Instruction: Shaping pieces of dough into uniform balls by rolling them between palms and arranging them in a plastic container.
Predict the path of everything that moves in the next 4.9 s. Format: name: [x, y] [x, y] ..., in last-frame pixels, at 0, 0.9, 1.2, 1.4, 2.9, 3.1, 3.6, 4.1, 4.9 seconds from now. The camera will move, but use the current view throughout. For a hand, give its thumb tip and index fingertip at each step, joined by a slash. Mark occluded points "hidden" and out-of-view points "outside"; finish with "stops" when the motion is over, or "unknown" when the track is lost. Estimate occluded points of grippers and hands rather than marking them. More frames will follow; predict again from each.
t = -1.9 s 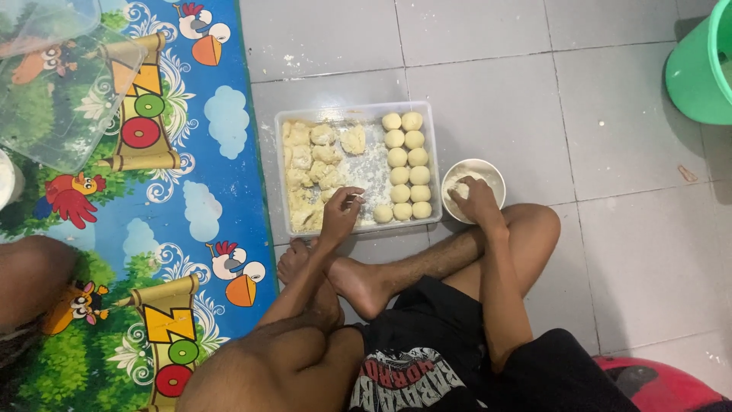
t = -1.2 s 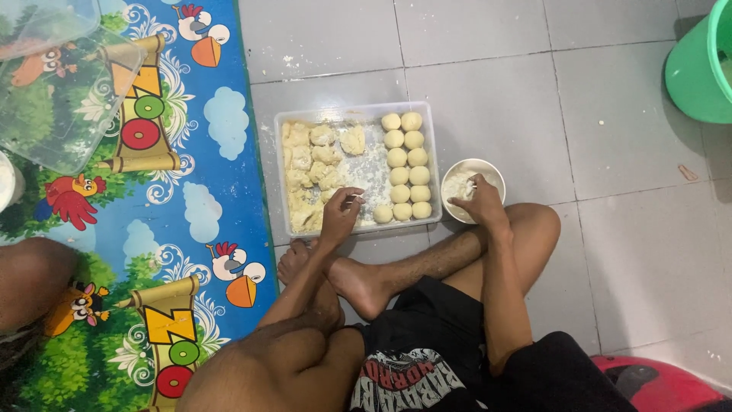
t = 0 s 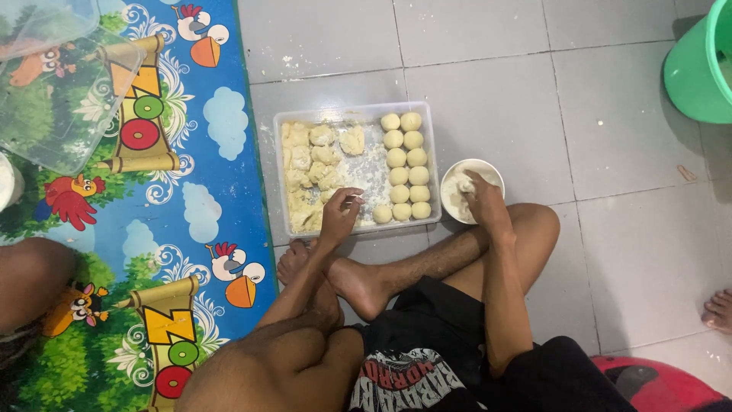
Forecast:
pale yellow dough piece: [464, 185] [364, 195] [363, 197] [368, 187] [365, 187] [369, 191] [351, 196] [358, 188] [350, 193]
left hand: [358, 199]/[361, 194] [358, 199]/[356, 186] [357, 191]/[358, 186] [358, 186]/[359, 182] [354, 185]/[362, 182] [353, 193]/[356, 176] [339, 190]/[343, 186] [355, 193]/[346, 179] [354, 192]/[354, 189]
right hand: [464, 195]/[463, 177] [362, 202]/[374, 185] [372, 194]/[372, 191] [379, 186]/[379, 185] [368, 196]/[371, 185] [365, 200]/[363, 197] [357, 207]/[360, 193] [364, 194]/[372, 186] [355, 203]/[366, 184]

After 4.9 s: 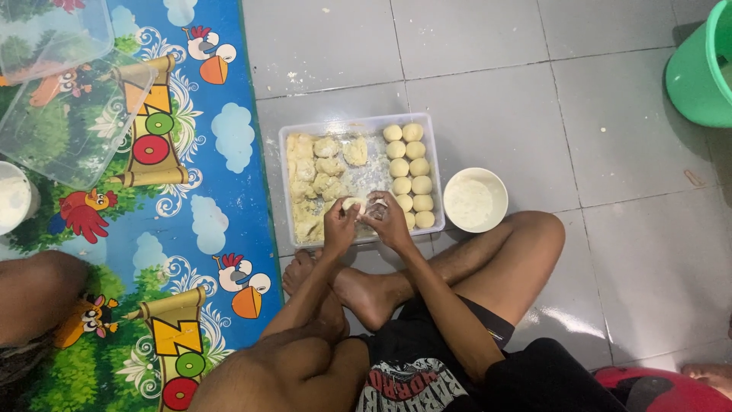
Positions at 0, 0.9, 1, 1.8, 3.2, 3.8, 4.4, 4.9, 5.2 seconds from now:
left hand: [358, 205]/[359, 202] [359, 202]/[360, 197] [343, 197]/[347, 195] [341, 200]/[351, 211] [356, 201]/[363, 214] [338, 198]/[353, 201] [348, 199]/[364, 212] [336, 191]/[357, 205] [342, 194]/[354, 184]
right hand: [360, 216]/[370, 196] [357, 218]/[358, 204] [349, 228]/[354, 201] [350, 232]/[353, 213] [354, 216]/[361, 211] [349, 223]/[349, 204] [354, 215]/[356, 201] [343, 225]/[343, 198] [364, 204]/[364, 196]

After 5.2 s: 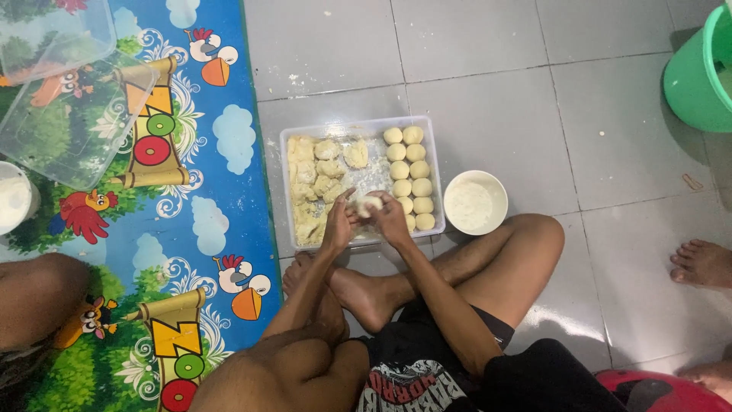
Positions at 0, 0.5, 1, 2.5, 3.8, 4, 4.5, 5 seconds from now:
pale yellow dough piece: [367, 205] [385, 212] [391, 200] [383, 204] [390, 209] [389, 215] [391, 202] [389, 209]
left hand: [341, 195]/[353, 186] [353, 203]/[356, 191] [354, 204]/[357, 192] [357, 209]/[362, 201] stops
right hand: [363, 205]/[363, 198] [390, 180]/[394, 203] [397, 180]/[390, 186] [386, 192]/[384, 192] [393, 186]/[392, 200] [392, 186]/[395, 208] [399, 186]/[389, 191] [391, 187]/[389, 200]

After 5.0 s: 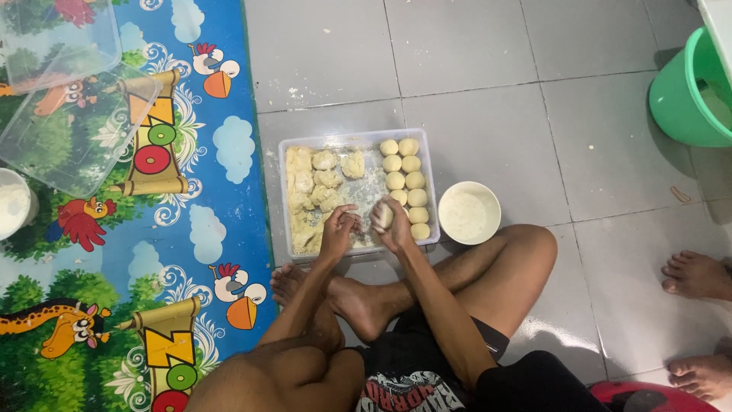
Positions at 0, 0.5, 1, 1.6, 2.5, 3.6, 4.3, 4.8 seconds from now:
pale yellow dough piece: [384, 215] [386, 216] [365, 208] [342, 228] [338, 228] [361, 208] [384, 214] [386, 214]
left hand: [351, 216]/[355, 207] [352, 214]/[357, 206] [346, 204]/[358, 203] [341, 200]/[344, 222] [336, 201]/[335, 221] [343, 204]/[358, 196] [348, 210]/[361, 204] [347, 209]/[359, 204]
right hand: [387, 193]/[385, 206] [387, 194]/[388, 204] [374, 204]/[361, 202] [385, 199]/[373, 205] [362, 210]/[364, 213] [358, 213]/[361, 199] [389, 194]/[388, 206] [390, 195]/[392, 207]

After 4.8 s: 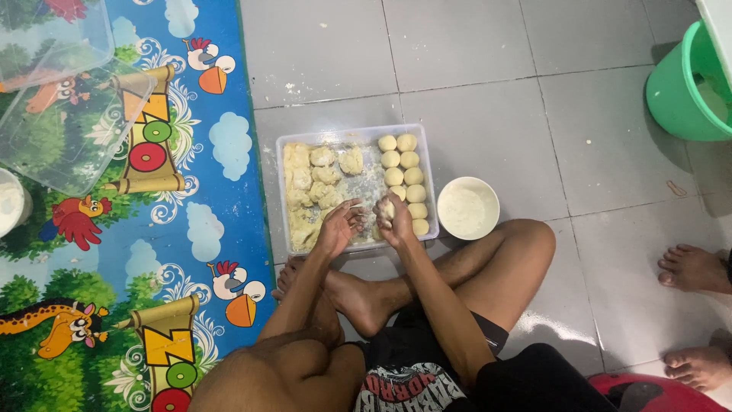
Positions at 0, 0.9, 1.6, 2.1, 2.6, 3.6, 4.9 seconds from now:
pale yellow dough piece: [387, 209] [386, 208] [390, 203] [385, 198] [390, 203] [389, 206] [356, 205]
left hand: [347, 205]/[359, 199] [350, 206]/[359, 199] [349, 203]/[358, 197] [349, 203]/[358, 196] [349, 203]/[359, 196] [349, 204]/[359, 198] [346, 184]/[360, 193]
right hand: [390, 191]/[392, 203] [390, 184]/[390, 200] [398, 179]/[390, 190] [395, 179]/[388, 183] [395, 179]/[395, 194] [394, 181]/[395, 200] [352, 206]/[348, 178]

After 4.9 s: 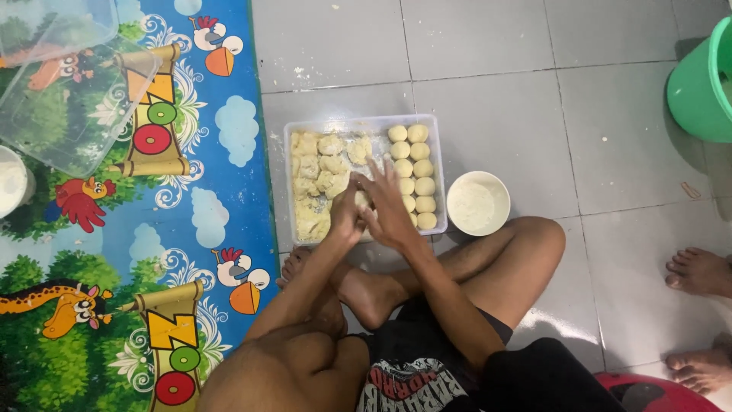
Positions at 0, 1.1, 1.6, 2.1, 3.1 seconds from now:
pale yellow dough piece: [361, 201] [377, 203] [379, 206] [381, 209] hidden
left hand: [351, 180]/[366, 190] [336, 168]/[377, 161] [335, 165]/[377, 153] [338, 169]/[375, 157] [333, 173]/[378, 164]
right hand: [358, 203]/[354, 174] [363, 219]/[363, 171] [352, 257]/[343, 196] [370, 235]/[361, 175] [349, 276]/[331, 221]

